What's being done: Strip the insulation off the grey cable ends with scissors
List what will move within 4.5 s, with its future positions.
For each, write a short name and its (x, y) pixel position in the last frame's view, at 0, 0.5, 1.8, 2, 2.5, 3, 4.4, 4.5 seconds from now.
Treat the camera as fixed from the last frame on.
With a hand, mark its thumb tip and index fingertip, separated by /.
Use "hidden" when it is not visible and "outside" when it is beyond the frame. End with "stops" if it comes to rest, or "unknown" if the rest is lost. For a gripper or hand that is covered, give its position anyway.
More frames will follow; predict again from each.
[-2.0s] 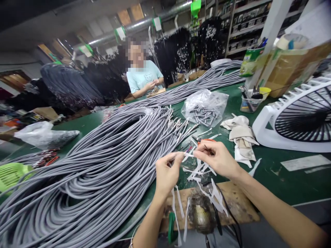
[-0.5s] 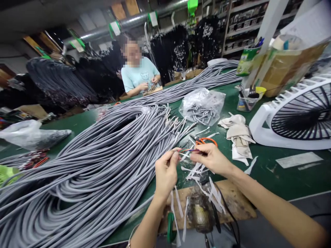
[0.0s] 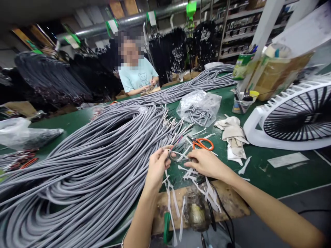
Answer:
orange-handled scissors: (201, 143) (203, 139) (186, 154) (186, 155) (195, 146) (191, 150) stops
grey cable: (168, 153) (164, 153) (163, 153) (165, 154) (175, 154) stops
left hand: (171, 149)/(173, 147) (172, 150)/(175, 149) (168, 150)/(164, 149) (171, 150)/(167, 149) (181, 153)/(180, 150) (179, 151)/(178, 147) (181, 153)/(180, 157) (179, 151)/(179, 156)
right hand: (184, 160)/(191, 164) (207, 141)/(205, 139) (188, 152)/(186, 149) (190, 152)/(187, 152) (184, 145)/(191, 146) (181, 152)/(188, 150) stops

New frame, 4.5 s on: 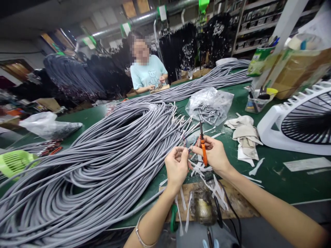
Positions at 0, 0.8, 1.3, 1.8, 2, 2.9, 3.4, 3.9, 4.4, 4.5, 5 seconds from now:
orange-handled scissors: (203, 145) (211, 142) (206, 152) (203, 155) (201, 158) (207, 147) (211, 147) (212, 144) (227, 127) (218, 133) hidden
grey cable: (183, 152) (186, 152) (184, 152) (177, 154) (181, 153) (184, 151) (183, 156) (190, 153) (161, 146) (170, 147) hidden
left hand: (188, 147)/(188, 152) (191, 153)/(189, 148) (187, 150)/(182, 146) (179, 154)/(178, 149) (184, 156)/(183, 147) (187, 149)/(189, 149) (175, 143)/(178, 147) (191, 155)/(191, 157) (165, 148)/(165, 145) (171, 153)/(170, 151) outside
right hand: (190, 148)/(198, 146) (196, 146)/(204, 145) (192, 154)/(200, 156) (197, 154)/(203, 153) (196, 158)/(200, 159) (197, 160)/(202, 155) (197, 152)/(207, 150) (194, 154)/(204, 149) (214, 131)/(218, 132) (213, 134)/(214, 134) (210, 148)/(208, 148)

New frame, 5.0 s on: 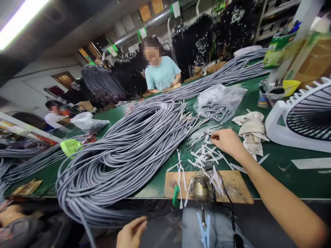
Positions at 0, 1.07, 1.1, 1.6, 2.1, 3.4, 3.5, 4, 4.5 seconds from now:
grey cable: hidden (185, 136) (186, 136) (190, 142) (186, 141) (187, 146) (187, 147) (185, 142) (188, 145)
thin dark blade tool: hidden hidden hidden (208, 134) (207, 142) (202, 150) (202, 150) (206, 147) (203, 149)
left hand: (147, 217)/(147, 217) (183, 139)/(185, 136) (187, 138)/(189, 137) (191, 146)/(195, 146) (188, 143)/(190, 137) (189, 147)/(192, 141) (188, 145)/(191, 142) (187, 143)/(188, 140) (189, 146)/(191, 143)
right hand: (212, 142)/(212, 142) (212, 128)/(209, 129) (212, 126)/(209, 128) (192, 135)/(195, 138) (199, 138)/(198, 142) (195, 145)/(195, 151) (193, 152)/(192, 158) (197, 142)/(203, 151) (194, 145)/(197, 153)

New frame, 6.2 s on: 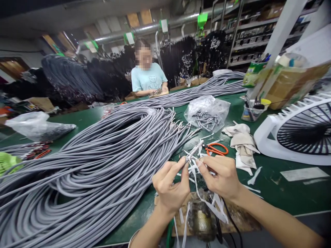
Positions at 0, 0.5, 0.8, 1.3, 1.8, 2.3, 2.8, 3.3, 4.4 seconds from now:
grey cable: (186, 160) (186, 162) (183, 155) (188, 161) (180, 156) (183, 158) (188, 162) (187, 161) (177, 153)
thin dark blade tool: (207, 167) (210, 163) (212, 160) (206, 166) (205, 165) (204, 165) (205, 169) (207, 166) hidden
left hand: (184, 166)/(188, 159) (188, 164)/(191, 161) (185, 159)/(186, 157) (190, 165)/(192, 160) (183, 156)/(185, 155) (184, 159)/(188, 159) (189, 164)/(192, 159) (188, 167)/(190, 161) (181, 155)/(184, 165)
right hand: (199, 163)/(200, 169) (197, 182)/(198, 190) (201, 158)/(204, 169) (196, 162)/(200, 172) (196, 163)/(202, 176) (194, 161)/(201, 173) (195, 163)/(198, 173) (196, 160)/(198, 171) (190, 194)/(194, 200)

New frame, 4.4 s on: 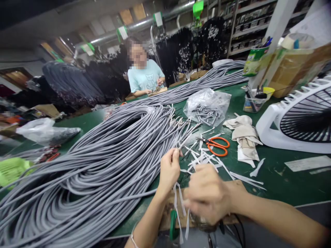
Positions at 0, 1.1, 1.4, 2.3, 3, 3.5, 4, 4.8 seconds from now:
grey cable: (176, 149) (186, 157) (185, 157) (184, 153) (185, 152) (188, 152) (181, 159) (193, 154)
thin dark blade tool: hidden (205, 150) (204, 150) hidden hidden (214, 146) (211, 152) (224, 141)
left hand: (181, 151)/(184, 160) (187, 154)/(187, 166) (187, 152)/(185, 165) (186, 154)/(189, 154) (187, 157)/(190, 152) (192, 154)/(192, 148) (182, 147)/(183, 155) (190, 152)/(187, 145)
right hand: (188, 188)/(194, 194) (189, 156)/(192, 155) (189, 157)/(193, 156) (190, 150)/(194, 152) (206, 134)/(206, 131) (193, 151)/(197, 138) (191, 155)/(193, 144) (201, 144)/(205, 135)

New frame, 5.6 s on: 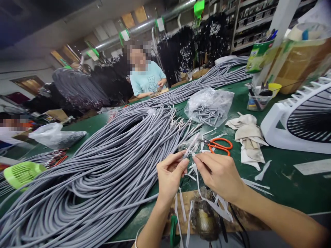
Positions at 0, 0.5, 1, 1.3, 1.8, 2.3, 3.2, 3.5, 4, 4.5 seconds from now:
grey cable: (184, 157) (188, 159) (187, 164) (174, 159) (189, 160) (190, 158) (188, 164) (185, 168) (188, 170) (184, 159)
thin dark blade tool: (204, 164) (209, 161) (204, 160) (206, 156) (211, 152) (218, 150) (208, 160) (207, 159) (211, 160) (215, 160)
left hand: (189, 160)/(188, 152) (193, 162)/(192, 154) (186, 156)/(187, 163) (166, 148)/(169, 157) (191, 163)/(188, 150) (189, 158)/(197, 162) (188, 168)/(196, 159) (186, 167)/(192, 159) (192, 167)/(199, 165) (181, 158)/(188, 154)
right hand: (196, 160)/(194, 163) (199, 156)/(199, 163) (188, 159)/(192, 164) (193, 155)/(195, 160) (198, 149)/(200, 151) (202, 146)/(205, 159) (195, 158)/(211, 169) (194, 156)/(203, 168) (197, 160)/(204, 167) (199, 159)/(200, 166)

